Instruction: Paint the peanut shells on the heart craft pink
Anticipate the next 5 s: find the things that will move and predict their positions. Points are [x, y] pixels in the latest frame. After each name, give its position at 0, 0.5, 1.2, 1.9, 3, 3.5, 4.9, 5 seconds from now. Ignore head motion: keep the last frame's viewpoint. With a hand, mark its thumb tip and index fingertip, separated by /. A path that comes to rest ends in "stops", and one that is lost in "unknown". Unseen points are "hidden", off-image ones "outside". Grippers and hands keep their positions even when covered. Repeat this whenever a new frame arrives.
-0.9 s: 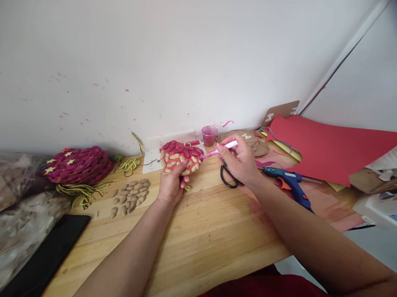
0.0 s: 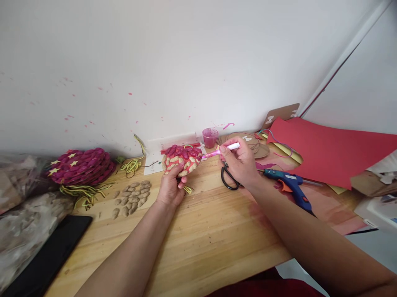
pink and white paintbrush: [221, 151] [220, 151] [217, 156] [214, 160] [215, 159] [215, 158] [221, 150] [219, 153]
right hand: [219, 145]/[224, 147] [220, 145]/[223, 147] [213, 156]/[217, 156] [210, 160]/[214, 161] [211, 159]/[214, 159] [213, 157]/[216, 157] [219, 150]/[223, 148] [218, 151]/[221, 149]

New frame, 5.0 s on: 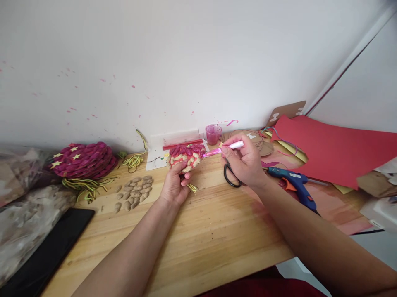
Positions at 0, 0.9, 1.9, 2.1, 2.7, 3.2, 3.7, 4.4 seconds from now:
pink and white paintbrush: [223, 149] [227, 145] [227, 148] [227, 146] [231, 143] stops
right hand: [223, 147]/[225, 145] [228, 141]/[231, 141] [227, 141]/[231, 143] [227, 140]/[231, 142] [232, 136]/[235, 139] [232, 137]/[234, 140] [232, 136]/[236, 139] [233, 136]/[236, 138]

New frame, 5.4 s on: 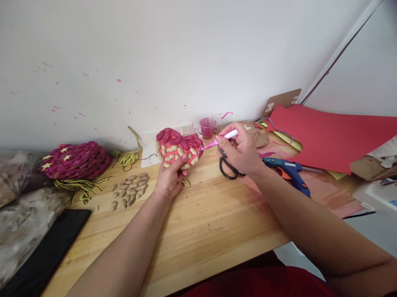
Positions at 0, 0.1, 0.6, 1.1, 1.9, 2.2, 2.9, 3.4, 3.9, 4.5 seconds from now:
pink and white paintbrush: [220, 140] [222, 138] [220, 141] [222, 138] [218, 142] [217, 143] [216, 144] [216, 143] [212, 146] [214, 146]
left hand: [191, 155]/[183, 157] [191, 154]/[183, 157] [191, 154]/[183, 155] [189, 154]/[181, 158] [189, 154]/[181, 152] [189, 154]/[181, 152] [190, 153]/[181, 155] [193, 154]/[186, 154] [194, 156]/[188, 149] [194, 157]/[188, 150]
right hand: [216, 137]/[222, 137] [217, 138]/[223, 137] [216, 139]/[221, 138] [218, 135]/[224, 134] [214, 140]/[219, 139] [215, 141]/[218, 141] [212, 144]/[217, 144] [213, 143]/[216, 143] [210, 148]/[208, 144] [211, 144]/[213, 146]

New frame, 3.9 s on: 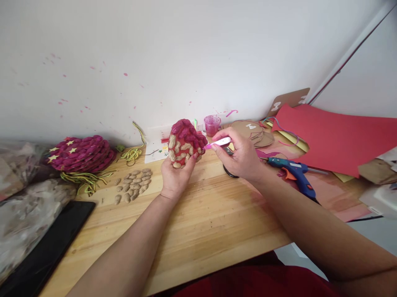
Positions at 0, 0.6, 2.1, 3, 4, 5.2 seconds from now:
pink and white paintbrush: [218, 144] [219, 143] [223, 139] [213, 116] [230, 124] [224, 139]
left hand: [198, 153]/[192, 146] [198, 154]/[192, 147] [193, 150]/[187, 153] [191, 149]/[186, 151] [192, 149]/[186, 151] [197, 151]/[189, 153]
right hand: [215, 145]/[214, 141] [216, 141]/[218, 144] [221, 138]/[222, 139] [211, 117]/[211, 117] [231, 114]/[233, 118] [219, 137]/[223, 138]

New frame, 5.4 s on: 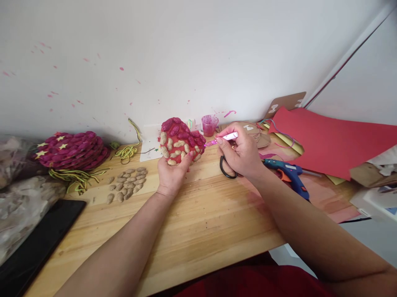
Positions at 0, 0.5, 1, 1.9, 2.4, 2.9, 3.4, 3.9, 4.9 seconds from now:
pink and white paintbrush: [221, 139] [217, 144] [223, 137] [223, 137] [226, 134] stops
left hand: [194, 151]/[188, 152] [195, 151]/[188, 151] [193, 149]/[186, 150] [194, 150]/[187, 151] [192, 149]/[184, 150] [191, 149]/[183, 152] [191, 149]/[183, 152] [188, 148]/[179, 154] [186, 148]/[178, 156]
right hand: [217, 138]/[220, 139] [215, 145]/[214, 146] [220, 137]/[222, 137] [219, 138]/[222, 139] [226, 130]/[228, 131] [230, 125]/[233, 128] [228, 127]/[230, 129] [228, 127]/[231, 130] [231, 125]/[231, 129]

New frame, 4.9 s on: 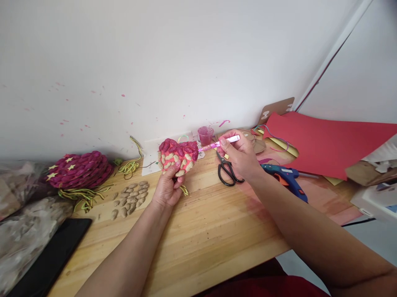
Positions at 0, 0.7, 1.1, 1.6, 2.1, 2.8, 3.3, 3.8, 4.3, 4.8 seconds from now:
pink and white paintbrush: [220, 144] [221, 143] [218, 147] [217, 147] [206, 162] [205, 165] [209, 156] [208, 158] [211, 155] [208, 158]
left hand: [183, 161]/[176, 168] [184, 163]/[177, 168] [183, 162]/[177, 168] [186, 161]/[179, 165] [189, 163]/[184, 167] [190, 165]/[185, 164] [192, 167]/[187, 163] [194, 165]/[187, 162] [193, 165]/[186, 163] [194, 166]/[188, 165]
right hand: [221, 137]/[223, 140] [220, 138]/[223, 140] [215, 145]/[218, 145] [214, 148]/[217, 147] [204, 161]/[206, 162] [202, 165]/[203, 166] [206, 157]/[209, 158] [207, 158]/[209, 158] [208, 155]/[211, 155] [206, 158]/[208, 159]

